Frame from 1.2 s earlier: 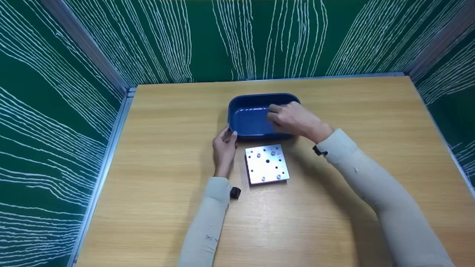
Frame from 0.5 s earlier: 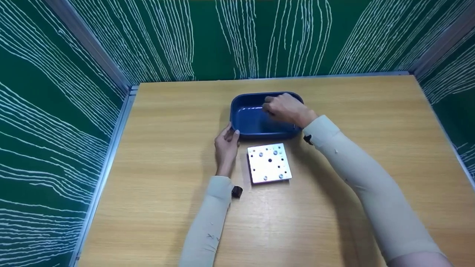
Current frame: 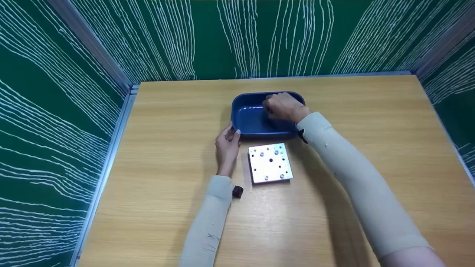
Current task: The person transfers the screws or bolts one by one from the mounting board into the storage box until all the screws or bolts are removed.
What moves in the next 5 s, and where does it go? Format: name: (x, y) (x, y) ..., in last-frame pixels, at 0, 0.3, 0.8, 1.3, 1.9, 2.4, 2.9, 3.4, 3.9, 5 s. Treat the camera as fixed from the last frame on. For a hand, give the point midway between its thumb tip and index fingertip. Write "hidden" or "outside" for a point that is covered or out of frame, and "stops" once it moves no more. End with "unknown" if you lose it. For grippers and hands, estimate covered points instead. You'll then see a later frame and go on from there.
right hand: (276, 111) (275, 110) (277, 109) (278, 109) (281, 107) (282, 107) (284, 103) (286, 107) (289, 110) (292, 131)

